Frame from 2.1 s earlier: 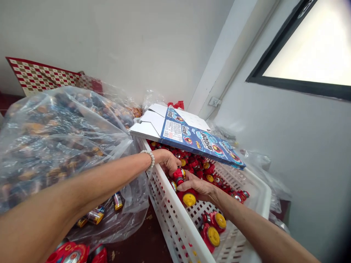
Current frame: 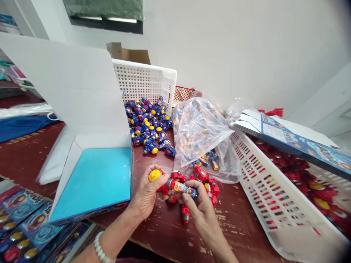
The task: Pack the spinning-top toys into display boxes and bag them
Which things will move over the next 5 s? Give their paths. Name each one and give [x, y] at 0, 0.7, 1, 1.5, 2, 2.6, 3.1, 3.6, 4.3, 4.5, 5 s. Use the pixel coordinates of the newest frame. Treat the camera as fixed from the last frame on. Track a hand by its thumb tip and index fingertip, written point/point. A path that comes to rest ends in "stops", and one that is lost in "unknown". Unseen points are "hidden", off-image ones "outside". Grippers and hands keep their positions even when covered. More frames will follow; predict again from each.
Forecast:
red spinning-top launcher head: [158, 178] [152, 180] [145, 173] [154, 160] stops
red spinning-top launcher head: [172, 197] [172, 197] [172, 197] [172, 197] [174, 194] [159, 186] [159, 190] [157, 189] [159, 189] [160, 182] [160, 177]
candy tube handle with blue cap: [182, 188] [173, 194] [169, 185] [167, 158] stops
candy tube handle with blue cap: hidden hidden hidden hidden [208, 157] [183, 188] [179, 196] [182, 199] [178, 197] [180, 192] [179, 191]
left hand: [169, 175]/[159, 170] [162, 184]/[157, 174] [156, 176]/[151, 167] [161, 160]/[152, 154] [170, 198]/[181, 186] [162, 178]/[161, 174] [169, 189]/[164, 183] [165, 183]/[163, 180] [171, 189]/[166, 183] [169, 184]/[165, 179] [170, 181]/[166, 175]
right hand: [185, 193]/[185, 185] [172, 197]/[173, 194] [167, 185]/[166, 186] [205, 158]/[203, 159] [208, 161]/[207, 154] [181, 193]/[180, 186] [176, 194]/[176, 196] [179, 199]/[174, 200] [180, 193]/[177, 202] [179, 194]/[178, 190] [182, 187]/[180, 196]

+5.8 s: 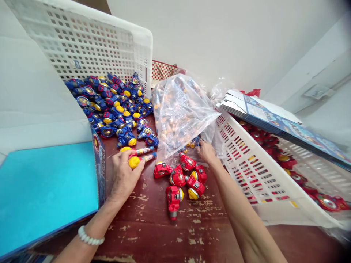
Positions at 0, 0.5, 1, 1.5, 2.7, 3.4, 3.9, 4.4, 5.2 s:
red spinning-top launcher head: [162, 170] [162, 169] [146, 182] [143, 188] [144, 179] [147, 153] [150, 159] stops
red spinning-top launcher head: [174, 199] [174, 199] [174, 199] [174, 199] [174, 199] [174, 199] [169, 190] [155, 180] [145, 181]
candy tube handle with blue cap: hidden [196, 150] [173, 182] [169, 190] [168, 180] [164, 152] [167, 165] stops
candy tube handle with blue cap: hidden hidden hidden hidden hidden hidden [194, 145] [172, 199] [172, 200]
left hand: [143, 160]/[136, 153] [161, 173]/[162, 163] [159, 193]/[153, 177] [156, 197]/[151, 185] [154, 187]/[150, 178] [150, 157]/[149, 148] [168, 199]/[174, 178] [156, 163]/[156, 165] [157, 178]/[147, 165]
right hand: [198, 146]/[198, 143] [198, 146]/[198, 147] [173, 186]/[172, 177] [170, 192]/[169, 188] [173, 178]/[174, 182] [183, 145]/[185, 145] [192, 149]/[194, 142] [170, 202]/[172, 192] [168, 199]/[164, 195]

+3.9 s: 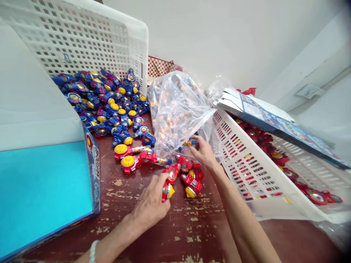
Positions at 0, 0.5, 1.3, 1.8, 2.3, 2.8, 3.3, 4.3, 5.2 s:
red spinning-top launcher head: [166, 190] [152, 181] [142, 182] [143, 186] [143, 179] [141, 177] [133, 158] [146, 165] [146, 165]
red spinning-top launcher head: [172, 173] [172, 173] [172, 173] [172, 173] [172, 173] [172, 173] [172, 173] [151, 188] [144, 203]
candy tube handle with blue cap: [191, 143] [170, 200] [170, 200] [170, 209] [167, 199] [163, 195] [158, 168] [165, 164] [165, 164]
left hand: [165, 199]/[171, 177] [153, 163]/[152, 164] [153, 178]/[143, 165] [157, 189]/[153, 177] [155, 183]/[151, 174] [154, 180]/[150, 170] [147, 158]/[140, 152] [157, 179]/[158, 174] [160, 203]/[156, 196]
right hand: [190, 147]/[191, 140] [167, 202]/[169, 192] [165, 199]/[161, 195] [168, 209]/[163, 207] [164, 206]/[165, 197] [169, 194]/[164, 200] [179, 164]/[175, 162] [186, 161]/[182, 152] [170, 221]/[166, 208]

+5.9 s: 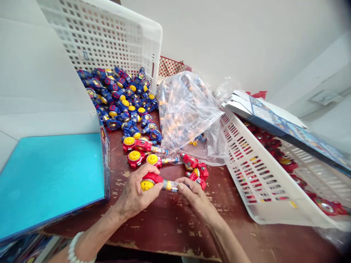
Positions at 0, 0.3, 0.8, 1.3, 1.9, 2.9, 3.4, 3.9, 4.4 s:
red spinning-top launcher head: [199, 182] [199, 182] [199, 182] [190, 183] [170, 179] [163, 174] [161, 171] [159, 166] [158, 165]
candy tube handle with blue cap: [173, 187] [178, 182] [177, 175] [177, 169] stops
candy tube handle with blue cap: hidden hidden [197, 142] [206, 140] [192, 192] [181, 189] [180, 188] [178, 182] [175, 178]
left hand: [161, 182]/[158, 177] [161, 177]/[158, 173] [183, 183]/[190, 174] [191, 189]/[193, 178] [177, 178]/[169, 173] [173, 173]/[164, 169] [172, 170]/[163, 167] [168, 163]/[161, 161] [166, 161]/[159, 160]
right hand: [178, 186]/[173, 190] [177, 182]/[174, 181] [194, 143]/[195, 138] [204, 148]/[204, 144] [194, 197]/[189, 189] [178, 192]/[177, 186] [179, 188]/[174, 182] [180, 184]/[176, 182] [179, 175]/[176, 181]

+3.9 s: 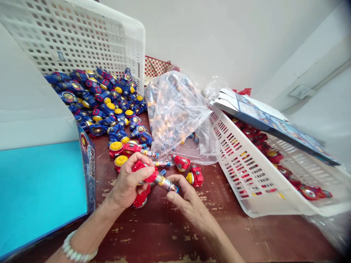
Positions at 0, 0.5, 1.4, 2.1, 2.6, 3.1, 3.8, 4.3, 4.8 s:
red spinning-top launcher head: [144, 172] [143, 172] hidden [103, 168] stops
red spinning-top launcher head: [182, 164] [182, 164] [182, 164] [170, 151] [154, 165] [150, 168] [149, 166] [132, 147] [128, 173]
candy tube handle with blue cap: [168, 186] [165, 182] hidden [116, 188] stops
candy tube handle with blue cap: hidden hidden hidden [193, 156] [175, 181] [170, 185] [168, 186] [158, 183] [148, 180]
right hand: [169, 189]/[166, 186] [168, 179]/[167, 185] [187, 143]/[184, 135] [191, 157]/[190, 153] [175, 187]/[172, 178] [167, 190]/[164, 183] [165, 187]/[163, 181] [197, 155]/[193, 152] [191, 138]/[194, 136]

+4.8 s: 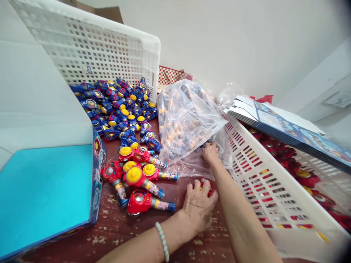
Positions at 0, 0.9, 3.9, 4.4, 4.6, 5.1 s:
red spinning-top launcher head: [204, 189] [170, 188] [184, 194] [184, 206] [183, 206] [178, 210]
candy tube handle with blue cap: hidden [201, 194] [201, 202] [203, 208] stops
left hand: [211, 211]/[214, 194] [175, 179]/[172, 175] [178, 191]/[184, 195] [176, 192]/[182, 195] [175, 190]/[182, 191] [181, 172]/[178, 164]
right hand: [201, 147]/[204, 145] [197, 200]/[191, 187] unknown

